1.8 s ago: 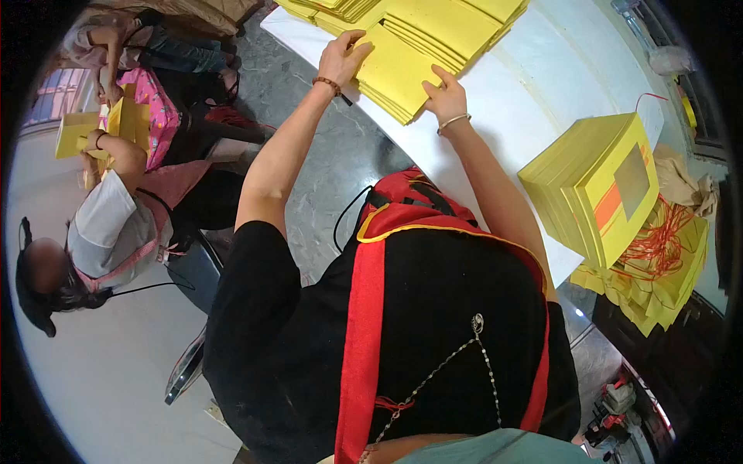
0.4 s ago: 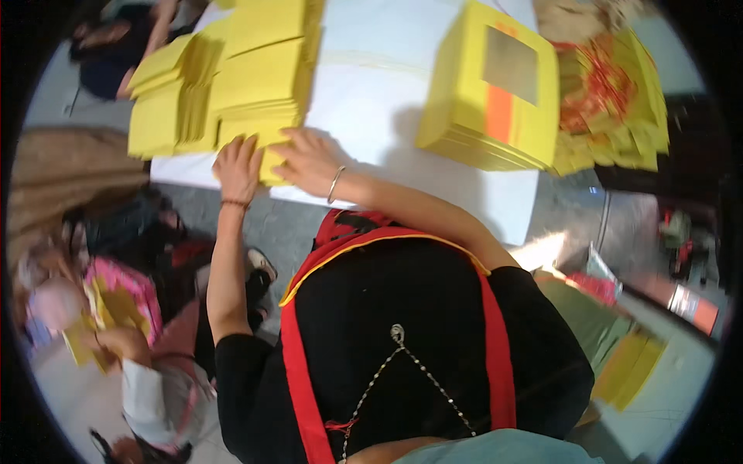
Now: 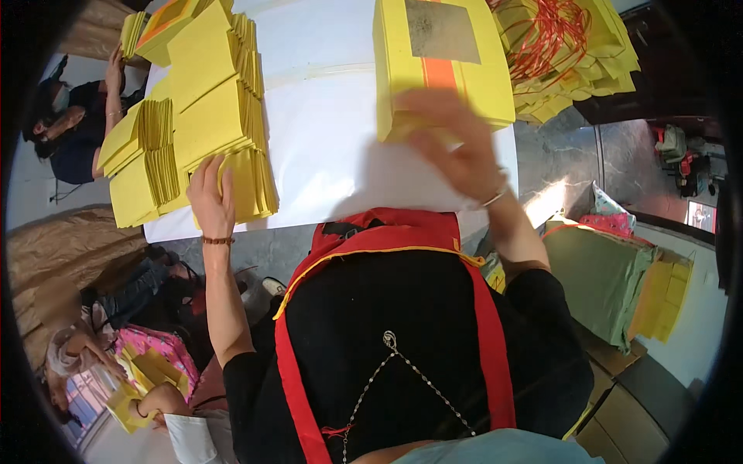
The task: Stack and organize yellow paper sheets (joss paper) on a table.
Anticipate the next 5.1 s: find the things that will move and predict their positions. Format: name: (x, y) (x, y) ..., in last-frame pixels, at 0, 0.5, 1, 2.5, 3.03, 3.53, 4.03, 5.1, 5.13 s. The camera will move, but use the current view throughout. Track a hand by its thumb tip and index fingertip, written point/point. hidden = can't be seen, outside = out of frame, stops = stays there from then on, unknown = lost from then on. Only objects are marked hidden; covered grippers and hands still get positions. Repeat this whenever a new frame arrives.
yellow joss paper bundle with foil square: (445, 44) (443, 49) (444, 43) (442, 45) (445, 34) (386, 50) (341, 185) (340, 176) (341, 175)
left hand: (230, 167)/(223, 154) (417, 111)/(422, 88) (415, 77)/(406, 72) (413, 70)/(402, 75) (408, 73)/(416, 48) (314, 76)/(329, 54) (319, 223)/(320, 215) (310, 190)/(308, 200) (310, 190)/(307, 200)
right hand: (411, 133)/(401, 102) (466, 114)/(474, 79) (480, 108)/(488, 71) (484, 101)/(496, 62) (491, 76)/(489, 66) (475, 69)/(475, 43) (390, 195)/(384, 189) (375, 166)/(388, 170) (374, 166)/(388, 169)

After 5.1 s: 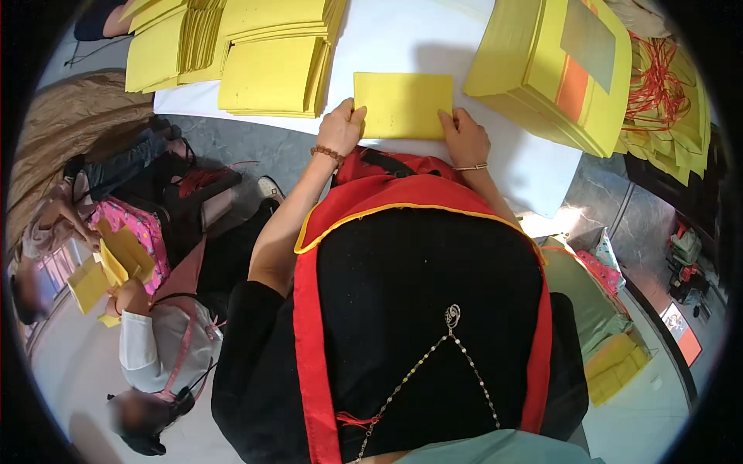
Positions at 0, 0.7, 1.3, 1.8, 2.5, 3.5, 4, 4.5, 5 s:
yellow joss paper bundle with foil square: (403, 107) (403, 104) (404, 102) (408, 101) (402, 104) (393, 106) (256, 78) (268, 77) (267, 77)
left hand: (364, 108)/(355, 117) (426, 120)/(431, 94) (415, 122)/(423, 96) (377, 84)/(368, 64) (373, 96)/(339, 86) (388, 103)/(356, 71) (237, 70)/(196, 51) (242, 70)/(234, 60) (240, 84)/(233, 77)
right hand: (441, 113)/(451, 122) (440, 112)/(453, 124) (399, 126)/(407, 95) (391, 130)/(399, 88) (387, 137)/(400, 88) (422, 112)/(449, 74) (312, 80)/(311, 51) (311, 83)/(312, 65) (305, 83)/(307, 59)

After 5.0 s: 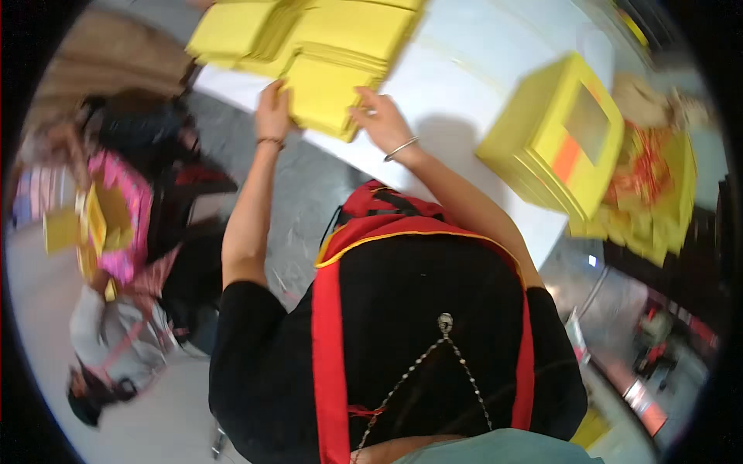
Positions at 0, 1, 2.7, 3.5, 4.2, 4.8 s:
yellow joss paper bundle with foil square: (323, 92) (335, 82) stops
yellow joss paper bundle with foil square: (579, 133) (581, 135) (583, 131) (558, 111) (422, 155) (423, 148)
left hand: (286, 91)/(281, 82) (543, 147)/(552, 144) (559, 136)/(550, 126) (510, 99)/(532, 85) (384, 165)/(382, 163) (389, 144)/(377, 149)
right hand: (350, 110)/(356, 91) (593, 186)/(595, 170) (579, 183)/(587, 169) (592, 177)/(604, 161) (445, 190)/(448, 186) (453, 166)/(459, 161)

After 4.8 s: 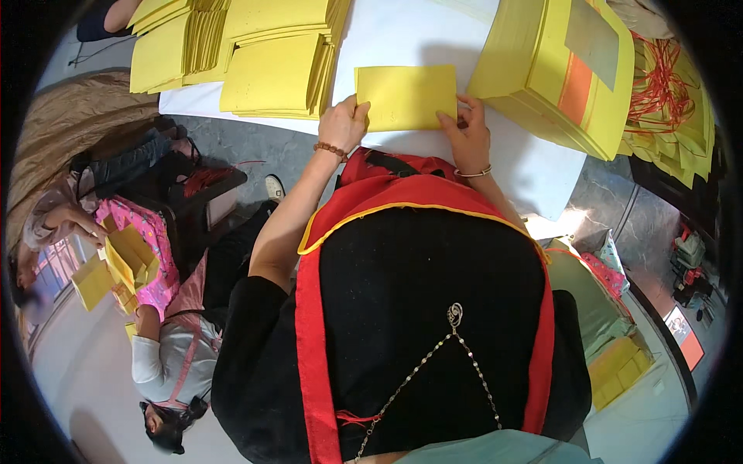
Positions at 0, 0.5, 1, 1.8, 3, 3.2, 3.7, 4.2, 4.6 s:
left hand: (368, 104)/(358, 112) (367, 102)/(354, 93) (368, 105)/(353, 85) (418, 113)/(421, 88) (396, 97)/(385, 71) (404, 102)/(393, 71) (436, 108)/(429, 74) (390, 134)/(404, 104) (393, 121)/(403, 99)
right hand: (443, 112)/(451, 104) (439, 114)/(445, 107) (439, 117)/(444, 110) (422, 125)/(430, 106) (389, 127)/(401, 81) (392, 123)/(401, 81) (411, 121)/(418, 87) (411, 119)/(419, 87) (446, 114)/(452, 91)

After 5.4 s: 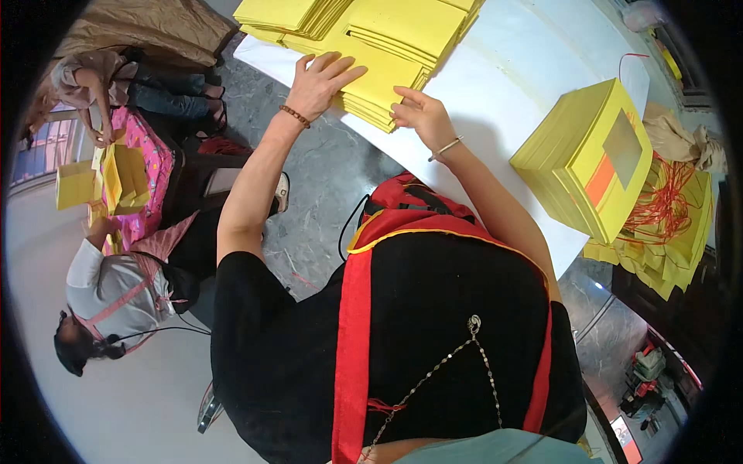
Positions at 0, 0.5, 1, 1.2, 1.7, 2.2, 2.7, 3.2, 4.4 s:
yellow joss paper bundle with foil square: (374, 79) (377, 81) (371, 79) (373, 78) (397, 73) stops
left hand: (335, 80)/(360, 64) (326, 89)/(342, 55) (339, 78)/(316, 58) (340, 73)/(319, 56) (436, 52)/(443, 29) (570, 175)/(591, 170) (567, 169)/(586, 166) (565, 168)/(585, 167) (589, 173)/(589, 160)
right hand: (394, 105)/(394, 90) (392, 114)/(392, 99) (390, 114)/(394, 97) (393, 113)/(397, 96) (413, 121)/(420, 101) (601, 220)/(616, 214) (608, 212)/(615, 204) (607, 210)/(613, 201) (593, 211)/(604, 203)

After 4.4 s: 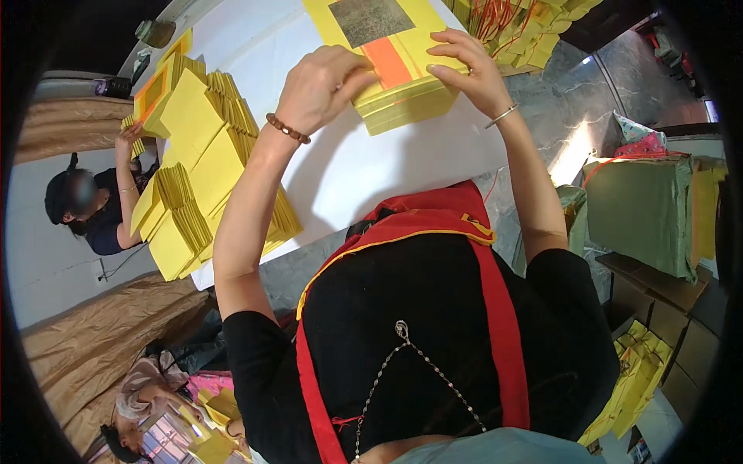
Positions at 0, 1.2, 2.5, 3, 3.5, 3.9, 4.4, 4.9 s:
yellow joss paper bundle with foil square: (378, 30) (377, 24) (375, 25) (376, 20) (345, 8) (341, 190) (352, 185) (351, 179)
left hand: (372, 77)/(364, 70) (357, 54)/(356, 58) (358, 60)/(355, 66) (355, 73)/(350, 41) (283, 51)/(279, 23) (331, 230)/(318, 214) (336, 220)/(336, 223) (331, 204)/(328, 212)
right hand: (434, 73)/(432, 53) (436, 50)/(432, 31) (437, 46)/(429, 28) (441, 35)/(433, 32) (413, 1)/outside (392, 173)/(381, 172) (395, 183)/(399, 179) (384, 169)/(385, 156)

